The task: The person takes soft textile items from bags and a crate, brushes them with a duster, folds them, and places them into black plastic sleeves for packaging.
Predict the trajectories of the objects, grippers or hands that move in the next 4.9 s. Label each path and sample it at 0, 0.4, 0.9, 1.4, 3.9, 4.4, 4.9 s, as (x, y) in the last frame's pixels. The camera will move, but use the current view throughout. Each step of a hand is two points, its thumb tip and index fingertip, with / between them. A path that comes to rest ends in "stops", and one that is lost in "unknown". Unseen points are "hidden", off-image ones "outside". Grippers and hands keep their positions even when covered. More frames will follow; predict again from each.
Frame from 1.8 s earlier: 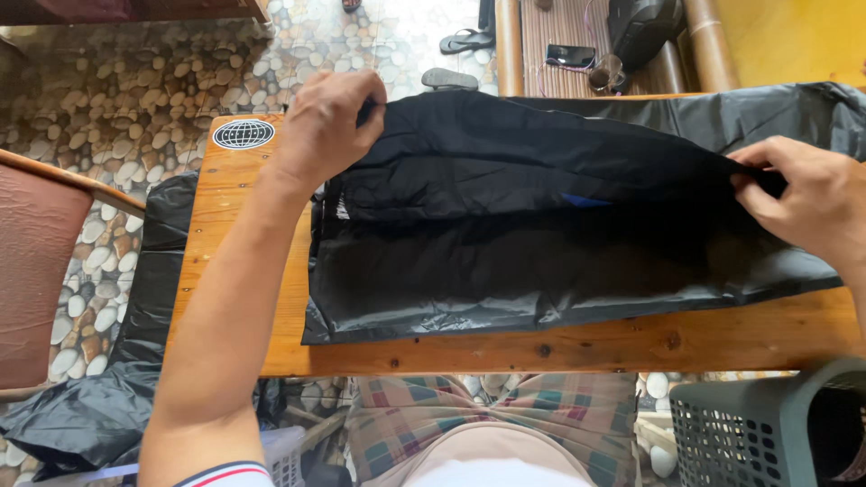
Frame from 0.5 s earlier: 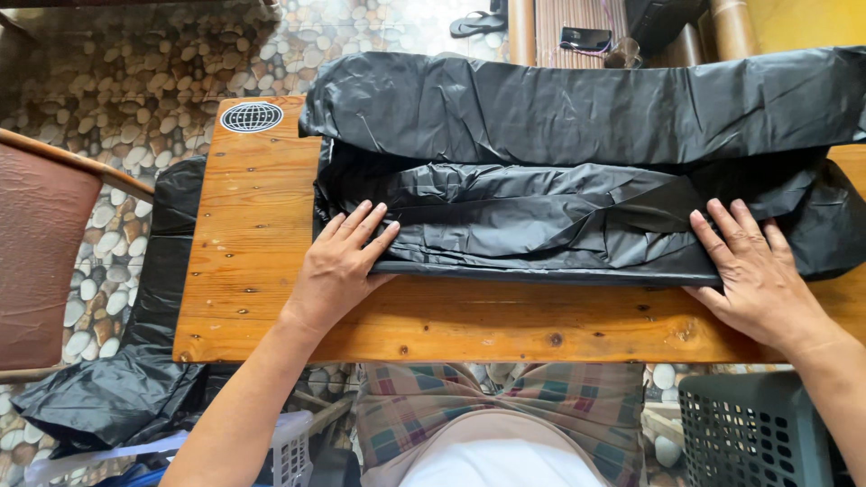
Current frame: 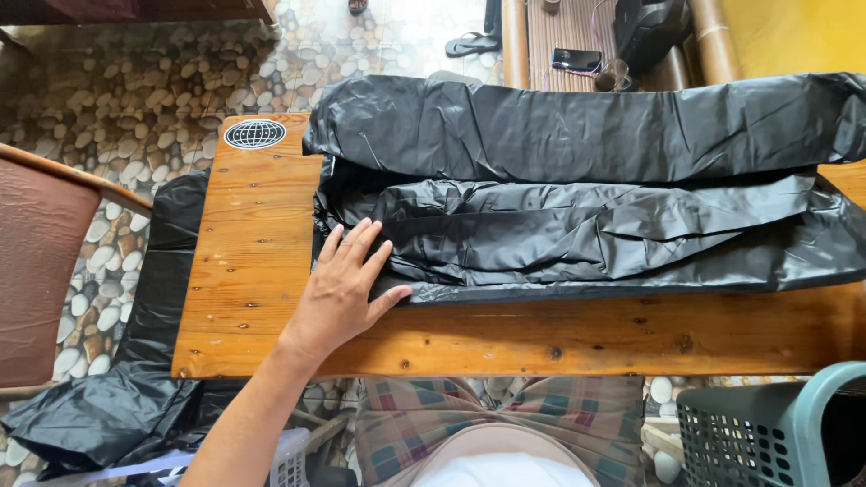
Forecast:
black waterproof garment: (582, 189) (570, 190) (574, 191) (587, 189) (591, 204) (585, 193) (586, 203)
feather duster with green handle: hidden hidden (373, 226) (387, 249) hidden outside hidden
left hand: (410, 296)/(392, 253) (411, 293)/(394, 251) (401, 292)/(390, 264) (398, 291)/(390, 258) (397, 156)/(391, 102) (405, 116)/(404, 71) (385, 110)/(382, 105)

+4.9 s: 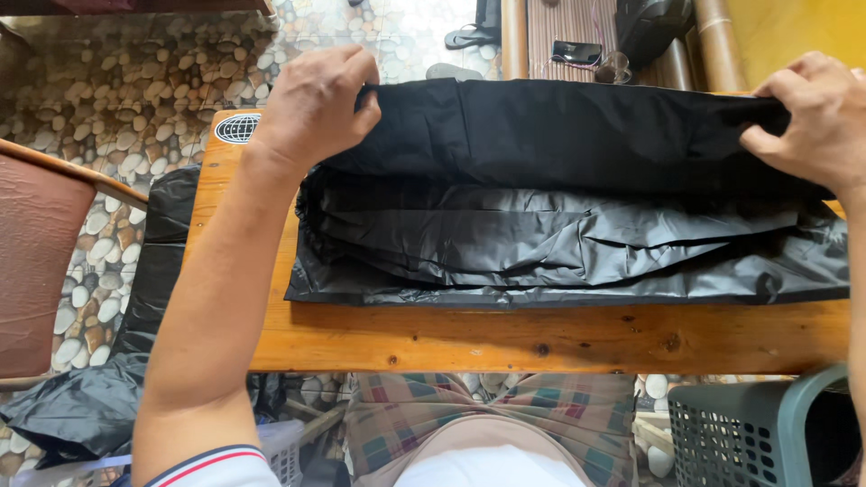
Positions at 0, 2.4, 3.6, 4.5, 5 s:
feather duster with green handle: hidden (775, 146) (851, 186) (409, 251) (667, 210)
left hand: (371, 99)/(368, 94) (509, 97)/(507, 93) (483, 205)/(475, 162) (292, 237)/(270, 200) (390, 338)/(382, 247)
right hand: (746, 131)/(762, 102) (592, 183)/(559, 160) (784, 340)/(794, 345) (497, 389)/(491, 326) unknown

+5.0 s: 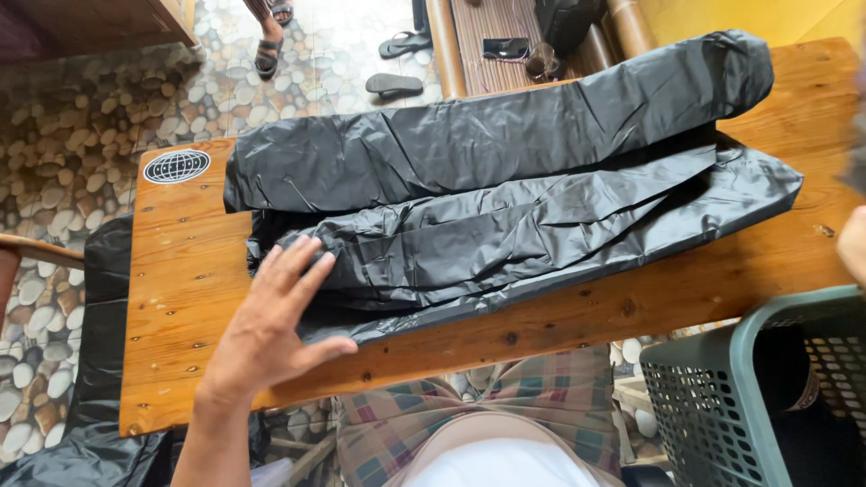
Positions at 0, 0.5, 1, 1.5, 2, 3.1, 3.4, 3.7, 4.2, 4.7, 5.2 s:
black waterproof garment: (511, 189) (513, 195) (508, 202) (506, 180) (497, 190) (488, 190) (484, 193) (508, 186) (510, 182) (506, 189) (501, 191)
feather duster with green handle: (584, 186) (802, 112) (749, 88) stops
left hand: (357, 356)/(333, 265) (300, 357)/(318, 317) (249, 339)/(270, 315) (256, 203)/(233, 192) (337, 174)/(326, 166) (443, 149)/(419, 148) (427, 150)/(409, 156) (428, 151)/(412, 157) (360, 167)/(335, 162) (319, 178)/(296, 175) (302, 174)/(292, 176)

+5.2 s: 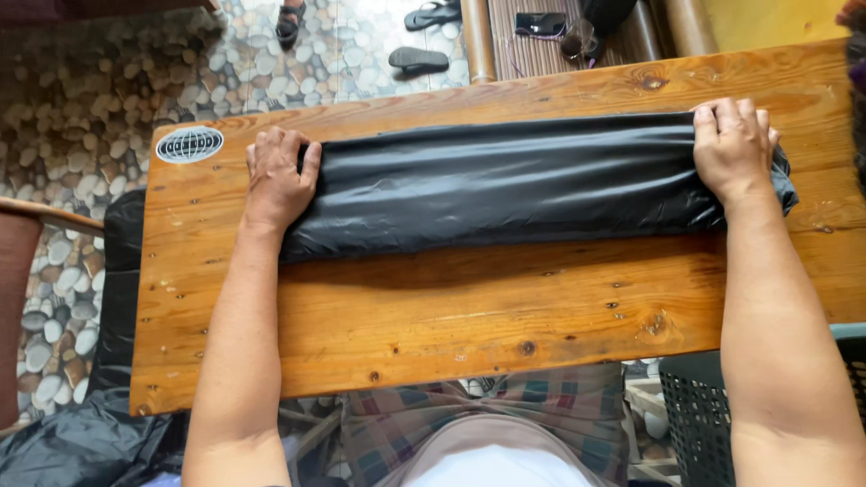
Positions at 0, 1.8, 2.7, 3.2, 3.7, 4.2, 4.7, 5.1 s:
black waterproof garment: (528, 183) (509, 187) (515, 181) (520, 182) (516, 186) (501, 189) (509, 186) (519, 187)
feather duster with green handle: (858, 101) outside outside outside stops
left hand: (319, 155)/(309, 157) (522, 128)/(497, 137) (523, 128)/(498, 137) (522, 127)/(501, 132) (402, 152)/(379, 151) (306, 163)/(287, 173) (308, 163)/(290, 172) (323, 155)/(317, 138)
right hand: (705, 114)/(701, 125) outside outside (717, 122)/(732, 74) (674, 151)/(683, 113) (697, 137)/(688, 111) (724, 119)/(716, 102) (716, 128)/(719, 121)

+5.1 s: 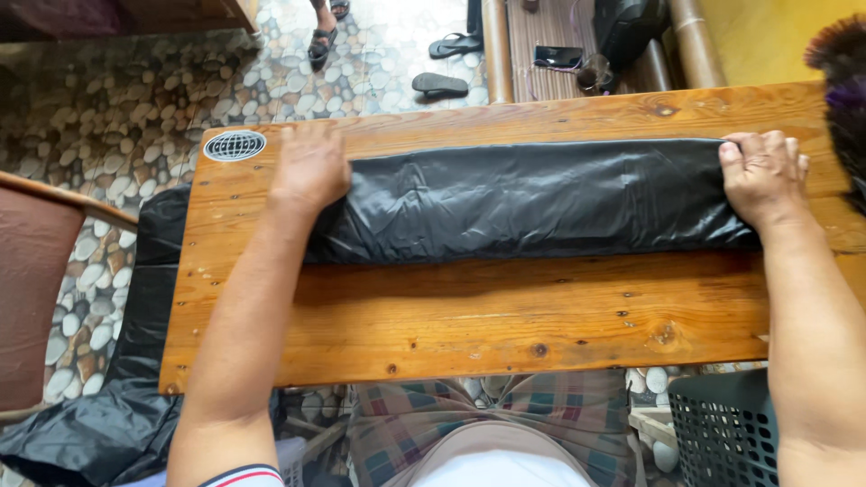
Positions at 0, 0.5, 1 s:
left hand: (354, 162)/(348, 146) (476, 156)/(460, 156) (360, 197)/(353, 166)
right hand: (724, 153)/(727, 147) (724, 150)/(720, 145) (725, 150)/(715, 133)

